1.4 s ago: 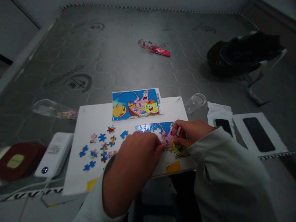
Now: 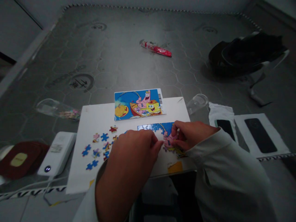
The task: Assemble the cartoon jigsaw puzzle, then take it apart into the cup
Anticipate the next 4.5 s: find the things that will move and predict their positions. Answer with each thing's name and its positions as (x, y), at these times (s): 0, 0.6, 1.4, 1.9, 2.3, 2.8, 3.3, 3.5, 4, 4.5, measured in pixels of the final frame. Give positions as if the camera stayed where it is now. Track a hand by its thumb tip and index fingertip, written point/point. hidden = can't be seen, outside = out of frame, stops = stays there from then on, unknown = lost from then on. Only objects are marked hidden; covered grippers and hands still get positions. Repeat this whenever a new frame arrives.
pink and yellow puzzle piece: (115, 154) (115, 154) (115, 154) (115, 154) (119, 150) (123, 145) (126, 150) (128, 148) (160, 141) (161, 140)
left hand: (159, 142)/(152, 148) (116, 133)/(111, 139) (90, 147)/(96, 144) (107, 157)/(116, 152) (111, 152)/(118, 153) (119, 146)/(122, 142) (118, 149)/(122, 150) (120, 148)/(126, 145) (148, 146)/(161, 141) (154, 137)/(156, 128)
right hand: (175, 141)/(175, 136) (176, 140)/(176, 137) (175, 139)/(177, 139) (169, 138)/(177, 139) (176, 138)/(179, 138) (179, 137)/(181, 138) (176, 138)/(180, 138) (177, 138)/(180, 138) (170, 147)/(166, 148) (166, 148)/(166, 151)

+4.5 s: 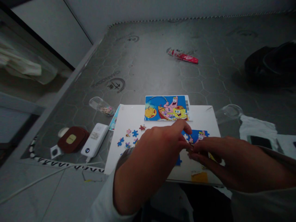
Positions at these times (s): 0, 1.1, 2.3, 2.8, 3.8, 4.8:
pink and yellow puzzle piece: (190, 146) (190, 157) hidden hidden hidden hidden
left hand: (185, 141)/(187, 133) (184, 159)/(187, 155) (193, 161)/(186, 149) (191, 162)/(184, 149) (191, 161)/(186, 153) (191, 163)/(189, 163)
right hand: (195, 154)/(193, 158) (203, 145)/(207, 148) (198, 152)/(204, 149) (196, 152)/(205, 148) (195, 151)/(204, 148) (193, 152)/(204, 148)

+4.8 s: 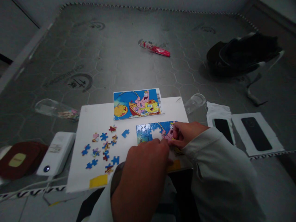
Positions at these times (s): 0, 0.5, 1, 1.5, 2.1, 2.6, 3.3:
left hand: (164, 155)/(163, 155) (158, 154)/(160, 156) (158, 155)/(164, 157) (159, 155)/(166, 159) (162, 150)/(157, 158) (164, 154)/(155, 160) (167, 156)/(159, 157)

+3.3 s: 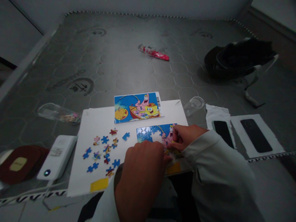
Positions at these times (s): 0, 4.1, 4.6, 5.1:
left hand: (167, 158)/(160, 160) (101, 145)/(104, 139) (111, 146)/(116, 139) (112, 142)/(114, 145)

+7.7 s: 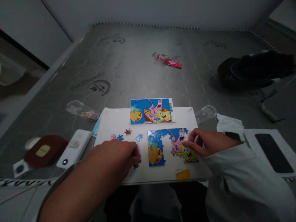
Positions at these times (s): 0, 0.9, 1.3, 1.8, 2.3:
red, yellow and blue puzzle piece: (137, 163) (136, 170) stops
left hand: (133, 157)/(132, 162) (118, 142)/(117, 138) (105, 141)/(110, 141) (116, 145)/(111, 148) (122, 146)/(119, 149)

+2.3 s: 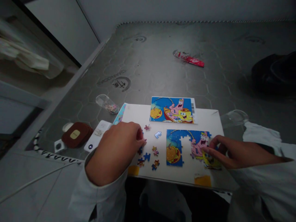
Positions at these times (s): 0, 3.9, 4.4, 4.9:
right hand: (205, 145)/(211, 151) (206, 143)/(204, 139) (207, 144)/(204, 139) (210, 138)/(207, 139)

